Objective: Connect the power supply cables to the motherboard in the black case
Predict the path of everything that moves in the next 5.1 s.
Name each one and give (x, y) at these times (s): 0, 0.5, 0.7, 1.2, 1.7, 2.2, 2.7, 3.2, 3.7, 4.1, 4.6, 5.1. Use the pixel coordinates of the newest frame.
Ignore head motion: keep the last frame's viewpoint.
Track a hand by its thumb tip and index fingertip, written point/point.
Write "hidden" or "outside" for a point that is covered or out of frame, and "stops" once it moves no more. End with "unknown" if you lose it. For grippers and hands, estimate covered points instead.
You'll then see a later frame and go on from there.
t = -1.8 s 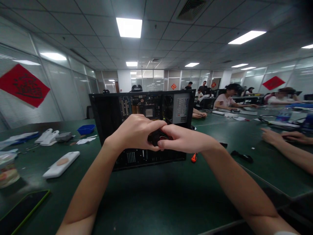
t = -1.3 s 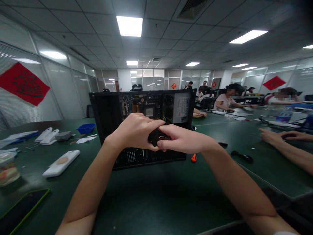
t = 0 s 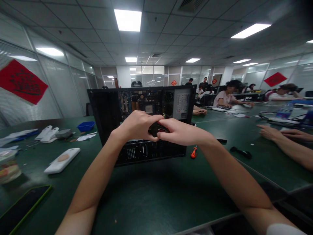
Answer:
multicolored power cable bundle with black connector: (157, 130) (157, 129) (157, 129) (158, 128) (163, 129) (163, 127) (162, 123) (161, 122) (153, 130) (152, 133) stops
left hand: (157, 133)/(161, 121) (156, 132)/(161, 122) (157, 133)/(161, 121) (156, 133)/(162, 119) (161, 134)/(164, 114) (159, 127)/(160, 109) (157, 117)/(158, 109) (155, 117)/(153, 111) (149, 124)/(147, 124) (146, 128)/(146, 127) (145, 129)/(144, 129) (142, 128)/(143, 129)
right hand: (158, 135)/(157, 135) (157, 135)/(156, 135) (157, 135)/(156, 135) (158, 135)/(155, 135) (157, 127)/(162, 131) (159, 122)/(153, 119) (161, 112)/(156, 106) (166, 117)/(155, 107) (157, 127)/(157, 127) (157, 133)/(157, 132) stops

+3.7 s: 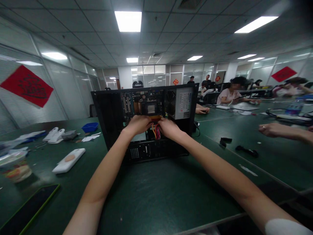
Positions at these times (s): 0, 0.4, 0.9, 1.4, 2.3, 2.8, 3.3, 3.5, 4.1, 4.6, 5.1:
left hand: (151, 124)/(150, 124) (149, 128)/(149, 127) (148, 128)/(146, 129) (145, 127)/(146, 129) (146, 127)/(146, 128) (145, 127)/(146, 128) (147, 127)/(145, 128) stops
right hand: (160, 126)/(159, 127) (160, 132)/(160, 131) (160, 133)/(161, 133) (160, 133)/(161, 133) (159, 134)/(160, 134) (159, 134)/(160, 133) (159, 134)/(160, 133) (159, 134)/(160, 134) (159, 133)/(158, 132) (155, 129)/(154, 127) (154, 128)/(153, 126)

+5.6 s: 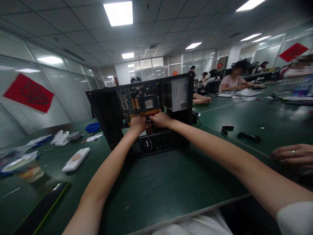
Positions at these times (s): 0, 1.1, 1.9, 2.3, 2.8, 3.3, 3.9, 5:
multicolored power cable bundle with black connector: (150, 125) (152, 125) (152, 125) (153, 125) (153, 125) (153, 125) (153, 126) (159, 125)
left hand: (147, 122)/(144, 122) (148, 122)/(148, 122) (149, 122)/(148, 122) (148, 122)/(149, 123) (148, 122)/(150, 123) (147, 122)/(147, 122) (148, 122)/(148, 122) (156, 124)/(153, 127)
right hand: (154, 122)/(152, 119) (157, 120)/(155, 122) (158, 120)/(155, 121) (157, 120)/(156, 121) (157, 120)/(156, 121) (157, 120)/(156, 121) (157, 120)/(156, 121) (160, 122)/(165, 123)

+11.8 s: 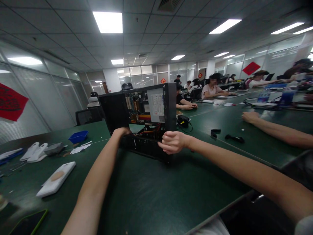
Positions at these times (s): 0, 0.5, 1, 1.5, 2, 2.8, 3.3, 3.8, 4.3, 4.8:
multicolored power cable bundle with black connector: (150, 133) (151, 131) (148, 129) (148, 129) (144, 129) (150, 121) (151, 123) (151, 123) (153, 118) (147, 126)
left hand: (132, 136)/(129, 136) (132, 139)/(131, 141) (136, 140)/(134, 141) (138, 141)/(134, 145) (139, 128)/(136, 127) (152, 129)/(153, 110) (148, 127)/(151, 110) (148, 125)/(151, 108) (146, 111)/(146, 109) (142, 122)/(143, 121)
right hand: (163, 152)/(159, 144) (158, 142)/(162, 139) (161, 135)/(163, 134) (162, 135)/(163, 134) (151, 136)/(149, 129) (144, 121)/(153, 123) (145, 121)/(150, 126) (145, 123)/(147, 125) (146, 108)/(147, 111) (148, 122)/(143, 119)

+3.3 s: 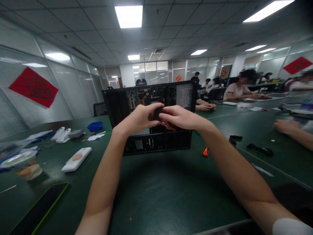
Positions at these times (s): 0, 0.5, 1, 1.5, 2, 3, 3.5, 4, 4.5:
multicolored power cable bundle with black connector: (164, 120) (164, 119) (166, 114) (159, 123) (157, 126) stops
left hand: (160, 123)/(164, 106) (160, 122)/(165, 105) (160, 107)/(160, 105) (153, 118)/(155, 117) (152, 122)/(154, 121) (152, 122)/(153, 122) (151, 122)/(151, 123) (151, 122)/(151, 122) (153, 125)/(151, 126)
right hand: (158, 117)/(163, 122) (157, 119)/(160, 121) (160, 104)/(160, 108) (159, 118)/(155, 115) (163, 125)/(161, 123) (162, 127)/(161, 126) (162, 126)/(161, 125) (162, 125)/(160, 124) (159, 121)/(155, 120)

